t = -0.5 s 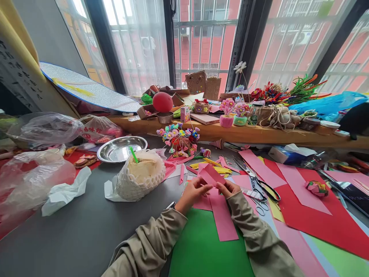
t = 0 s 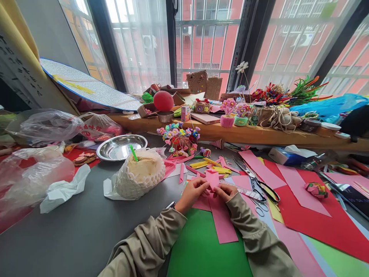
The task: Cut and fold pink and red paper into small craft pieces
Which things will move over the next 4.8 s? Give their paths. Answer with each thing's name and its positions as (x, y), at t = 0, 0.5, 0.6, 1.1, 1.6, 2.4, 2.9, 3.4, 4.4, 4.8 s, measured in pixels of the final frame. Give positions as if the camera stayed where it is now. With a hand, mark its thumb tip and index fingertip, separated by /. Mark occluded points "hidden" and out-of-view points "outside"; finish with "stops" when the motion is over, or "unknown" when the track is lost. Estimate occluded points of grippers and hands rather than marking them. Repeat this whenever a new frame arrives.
small folded pink paper: (212, 182) (208, 174) (208, 174) (212, 175) (213, 178) (208, 178) (210, 179) (209, 179) (206, 179) (205, 180)
left hand: (211, 183)/(210, 188) (209, 181)/(208, 187) (210, 182)/(208, 186) (211, 184)/(208, 185) (215, 190)/(212, 189) (215, 193)/(214, 191) (215, 192)/(215, 190) (214, 188)/(214, 191) (212, 186)/(211, 189) (212, 185)/(210, 190)
right hand: (215, 187)/(213, 195) (219, 184)/(215, 181) (220, 185)/(219, 172) (213, 190)/(210, 187) (215, 186)/(216, 187) (214, 188)/(214, 188) (214, 187)/(217, 190) (214, 187)/(218, 192) (211, 190)/(213, 195) (211, 191)/(213, 196)

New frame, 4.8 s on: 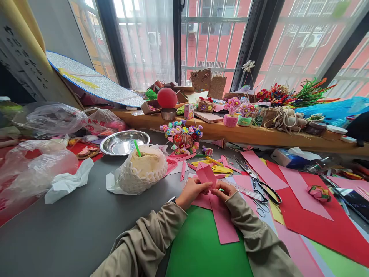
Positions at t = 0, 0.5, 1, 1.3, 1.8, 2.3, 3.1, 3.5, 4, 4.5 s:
small folded pink paper: (206, 178) (209, 179) (209, 178) (209, 179) (206, 176) (211, 178) (213, 182) stops
left hand: (214, 183)/(211, 188) (216, 186)/(213, 190) (215, 186)/(214, 189) (215, 186)/(214, 189) (214, 182)/(211, 187) (203, 171)/(205, 174) (208, 179)/(209, 174) (209, 181)/(210, 177) (211, 180)/(210, 179) (212, 183)/(211, 181)
right hand: (212, 189)/(214, 194) (214, 189)/(215, 193) (215, 187)/(218, 189) (216, 185)/(218, 189) (213, 188)/(213, 192) (222, 183)/(224, 188) (220, 181)/(219, 177) (222, 182)/(219, 178) (221, 183)/(218, 179) (218, 181)/(218, 181)

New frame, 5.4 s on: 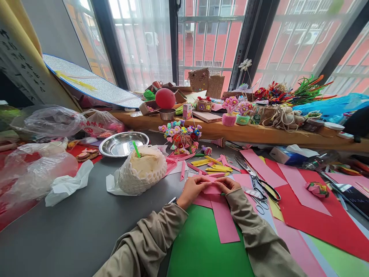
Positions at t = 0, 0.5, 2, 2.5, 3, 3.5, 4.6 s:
left hand: (211, 182)/(212, 183) (211, 182)/(212, 183) (207, 178)/(210, 180) (205, 175)/(206, 179) (211, 181)/(211, 182) (206, 176)/(207, 177) (209, 179)/(208, 177)

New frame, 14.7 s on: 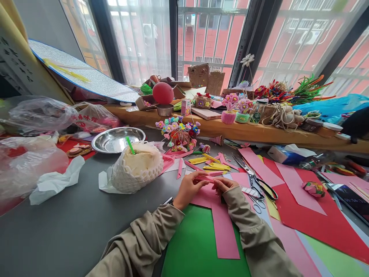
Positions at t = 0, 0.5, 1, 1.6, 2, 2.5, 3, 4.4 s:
left hand: (209, 181)/(210, 176) (206, 178)/(206, 178) (207, 179)/(206, 180) (206, 177)/(204, 173) (207, 180)/(204, 174) (207, 179)/(205, 174) (208, 180)/(207, 180) (210, 183)/(211, 186)
right hand: (214, 180)/(211, 180) (216, 180)/(216, 179) (217, 179)/(217, 180) (217, 179)/(219, 176) (217, 179)/(219, 177) (217, 179)/(219, 177) (217, 179)/(219, 178) (213, 182)/(213, 183)

